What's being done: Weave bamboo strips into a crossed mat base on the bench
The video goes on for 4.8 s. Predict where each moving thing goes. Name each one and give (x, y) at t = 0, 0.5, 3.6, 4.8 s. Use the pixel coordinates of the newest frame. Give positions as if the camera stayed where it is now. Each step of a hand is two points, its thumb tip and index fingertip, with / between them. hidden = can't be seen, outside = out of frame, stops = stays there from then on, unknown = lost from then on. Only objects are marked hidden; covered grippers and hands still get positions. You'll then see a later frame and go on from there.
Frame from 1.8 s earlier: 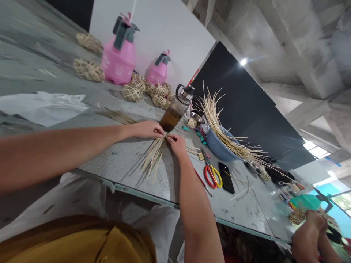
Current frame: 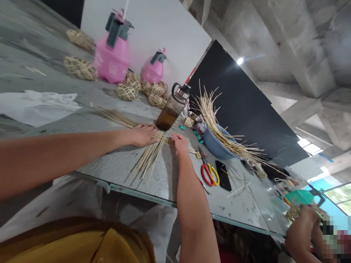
right hand: (174, 137)/(171, 137) (162, 139)/(159, 139) (163, 135)/(160, 132) (176, 134)/(175, 136)

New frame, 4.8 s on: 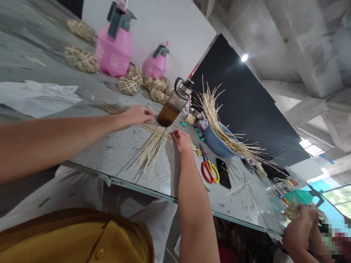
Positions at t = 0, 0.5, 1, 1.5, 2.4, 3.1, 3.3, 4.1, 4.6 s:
crossed bamboo strip mat: (161, 133) (163, 134) (162, 132) (162, 133) (161, 133) (158, 134) (158, 134) (156, 138) (155, 139)
right hand: (177, 131)/(176, 132) (175, 130)/(173, 130) (167, 131)/(166, 130) (173, 131)/(171, 130) (165, 132)/(162, 131) (162, 137)/(159, 134) (162, 141)/(157, 135) (158, 150)/(153, 140) (157, 151)/(150, 145)

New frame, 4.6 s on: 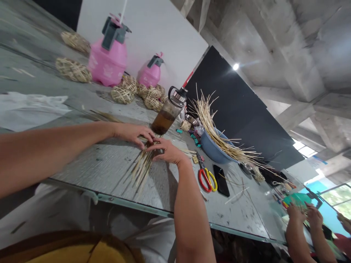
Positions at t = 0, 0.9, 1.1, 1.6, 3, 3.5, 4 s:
crossed bamboo strip mat: (150, 148) (152, 145) (153, 145) (156, 144) (157, 139) (156, 138) (151, 146)
left hand: (143, 149)/(151, 147) (149, 148)/(152, 150) (149, 148)/(151, 150) (150, 145)/(153, 147) (156, 141)/(152, 142) (156, 141)/(150, 142) (147, 144)/(154, 143)
right hand: (151, 161)/(144, 155) (155, 145)/(151, 147) (156, 143)/(154, 146) (163, 151)/(155, 141) (156, 139)/(154, 141) (156, 139)/(155, 141) (157, 159)/(147, 147)

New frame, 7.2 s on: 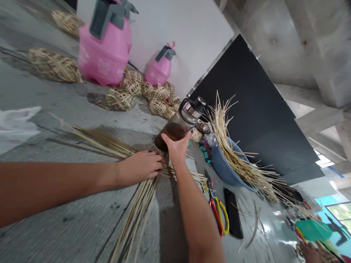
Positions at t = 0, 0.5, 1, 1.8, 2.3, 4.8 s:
left hand: (158, 172)/(159, 173) (160, 171)/(161, 172) (161, 169)/(164, 168) (154, 153)/(154, 153) (153, 154)/(154, 156) (153, 155)/(152, 158)

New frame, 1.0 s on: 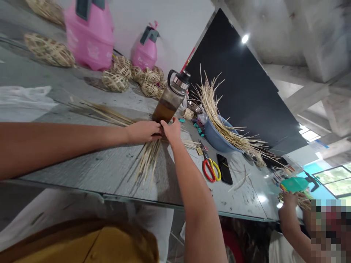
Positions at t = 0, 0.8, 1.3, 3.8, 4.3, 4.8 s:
left hand: (159, 137)/(161, 137) (151, 126)/(152, 126) (150, 127)/(152, 130) (150, 127)/(150, 130) stops
right hand: (164, 123)/(171, 119) (166, 133)/(162, 133) (164, 133)/(163, 132) unknown

